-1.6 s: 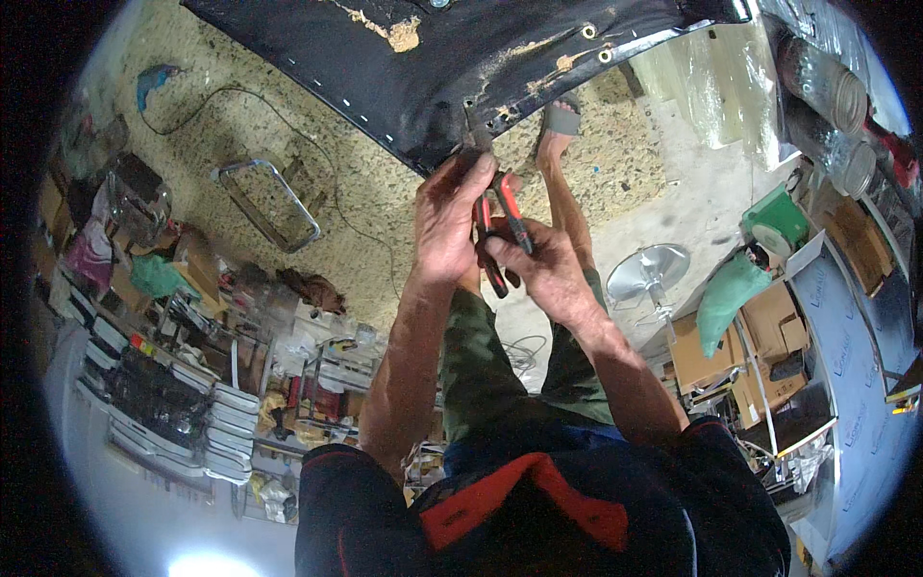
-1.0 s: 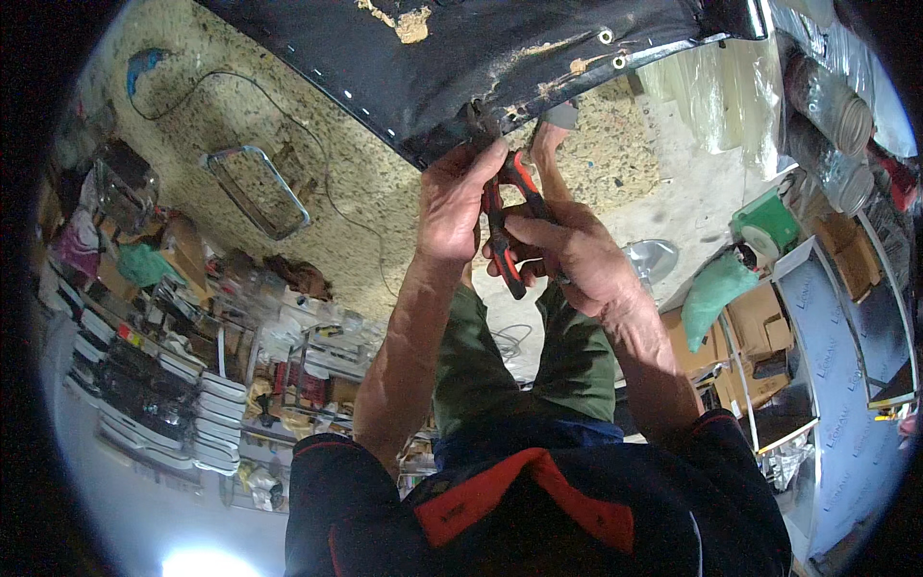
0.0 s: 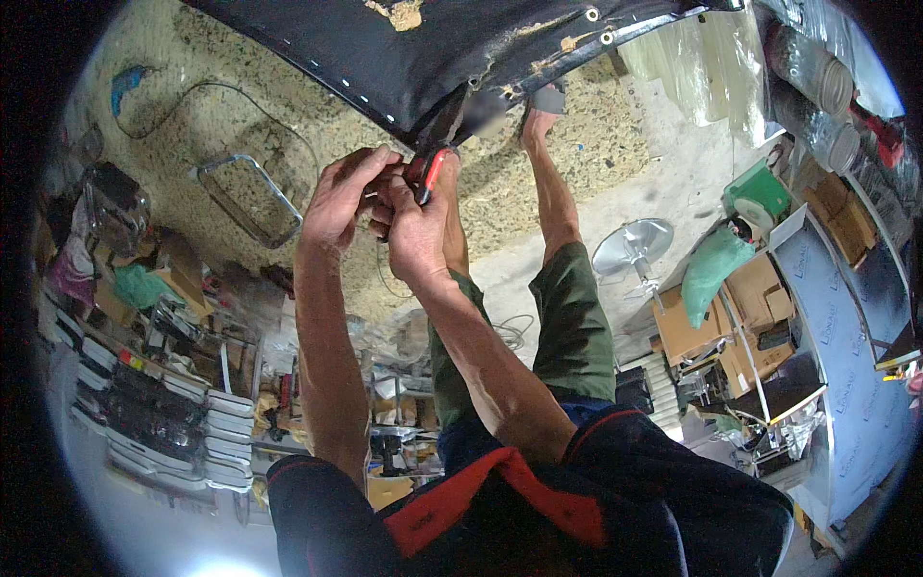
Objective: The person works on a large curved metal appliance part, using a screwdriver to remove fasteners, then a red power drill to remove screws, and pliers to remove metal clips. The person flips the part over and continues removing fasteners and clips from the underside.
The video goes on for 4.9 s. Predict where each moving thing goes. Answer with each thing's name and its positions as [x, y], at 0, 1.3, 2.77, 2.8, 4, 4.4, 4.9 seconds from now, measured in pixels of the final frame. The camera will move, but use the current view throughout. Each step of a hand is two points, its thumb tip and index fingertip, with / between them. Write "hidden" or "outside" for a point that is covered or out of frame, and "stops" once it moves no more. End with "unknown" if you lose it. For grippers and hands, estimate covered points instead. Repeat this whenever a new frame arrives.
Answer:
red and black pliers: [433, 156] [508, 151] [735, 267] [735, 268] [459, 168] [469, 155] [474, 161]
left hand: [379, 152]/[396, 160] [508, 135]/[508, 146] [521, 159]/[515, 160] [535, 163]/[528, 164] [467, 136]/[454, 152] [478, 114]/[470, 143] [478, 138]/[447, 160]
right hand: [395, 179]/[399, 173] [529, 176]/[511, 185] [726, 282]/[724, 262] [731, 287]/[730, 267] [461, 184]/[433, 173] [462, 145]/[438, 152] [483, 179]/[465, 188]

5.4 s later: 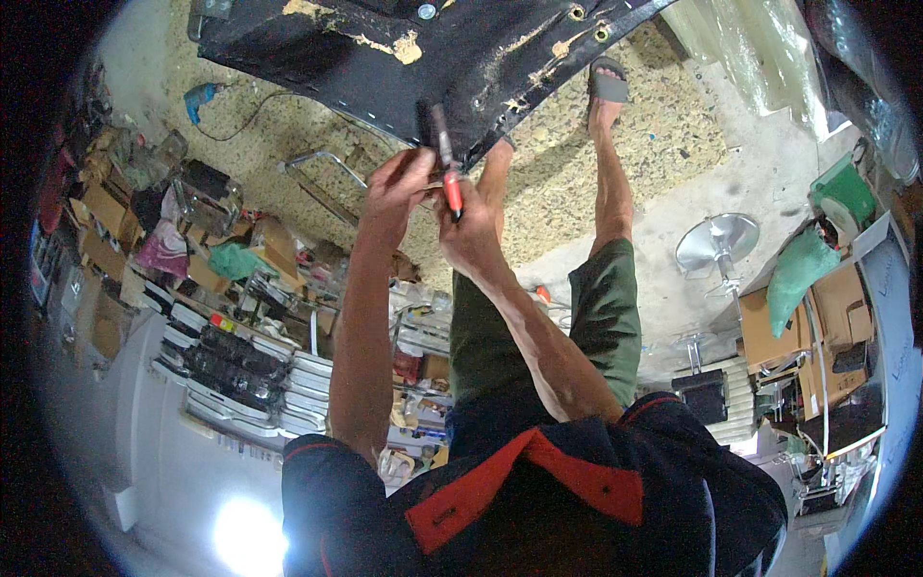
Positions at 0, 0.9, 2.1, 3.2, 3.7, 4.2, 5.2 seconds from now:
red and black pliers: [448, 173] [818, 296] hidden hidden hidden hidden hidden
chrome armrest frame: [329, 188] [329, 188] [329, 188] [329, 188] [337, 183] [310, 238] [499, 256]
left hand: [427, 157]/[438, 157] outside [543, 234]/[535, 233] [395, 209]/[379, 204] [379, 163]/[377, 166] [310, 262]/[315, 253] [430, 313]/[449, 303]
right hand: [442, 202]/[451, 191] [790, 288]/[796, 273] outside [600, 261]/[607, 254] [535, 264]/[543, 257] [546, 227]/[553, 217] unknown

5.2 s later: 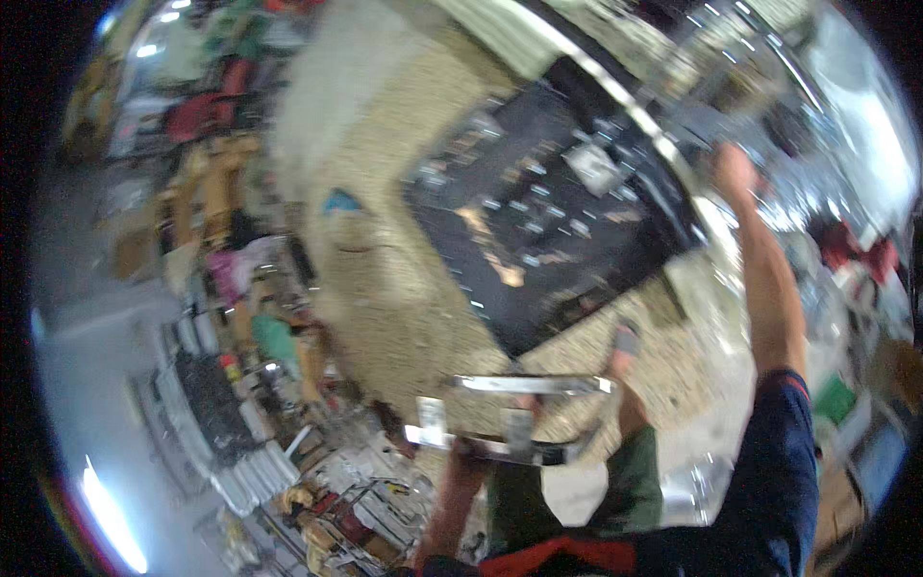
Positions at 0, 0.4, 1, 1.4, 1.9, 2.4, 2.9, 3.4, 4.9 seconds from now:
chrome armrest frame: [512, 418] [517, 415] [518, 449] [549, 411] [535, 356] [551, 340] [541, 344] [537, 345] [533, 342]
long metal bolt: hidden hidden hidden hidden hidden [605, 331] [559, 341] [528, 347] [518, 347]
left hand: [452, 441]/[467, 439] [505, 420]/[525, 419] [533, 413]/[563, 425] [496, 472]/[515, 451] [519, 353]/[511, 332] [534, 354]/[514, 353] [559, 351]/[545, 347] [554, 363]/[542, 359] [538, 366]/[528, 349]
right hand: [715, 159]/[717, 158] [756, 275]/[753, 270] [595, 422]/[579, 419] [605, 365]/[592, 369] [605, 315]/[605, 325] [589, 327]/[587, 330] [556, 342]/[555, 335] [531, 354]/[530, 353] [523, 352]/[525, 349]

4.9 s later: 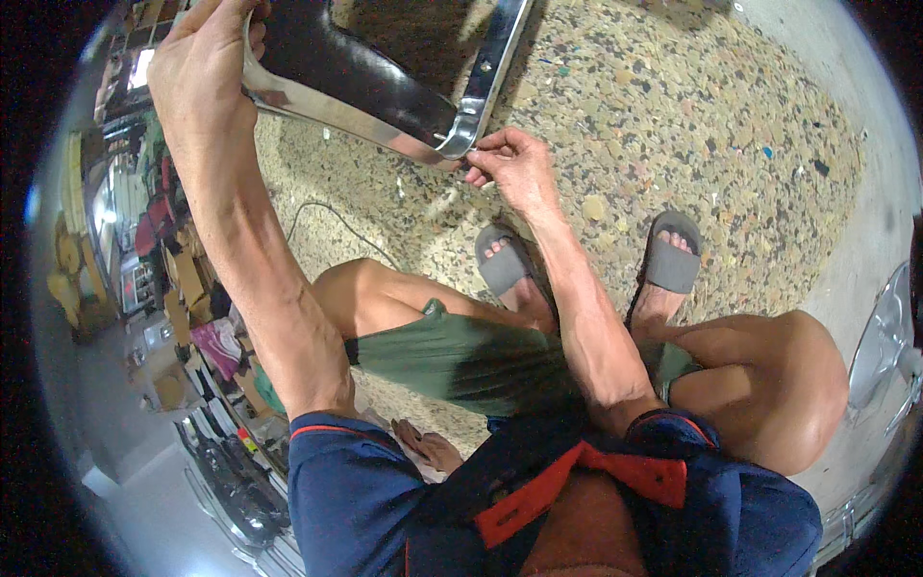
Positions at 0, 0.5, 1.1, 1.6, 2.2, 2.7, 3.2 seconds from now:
chrome armrest frame: [389, 43] [412, 30] [405, 23] outside outside [395, 38] outside
long metal bolt: [457, 147] [470, 136] [465, 141] [464, 141] [473, 139] [472, 140] [482, 140]
left hand: outside outside outside outside outside/[261, 1] outside outside

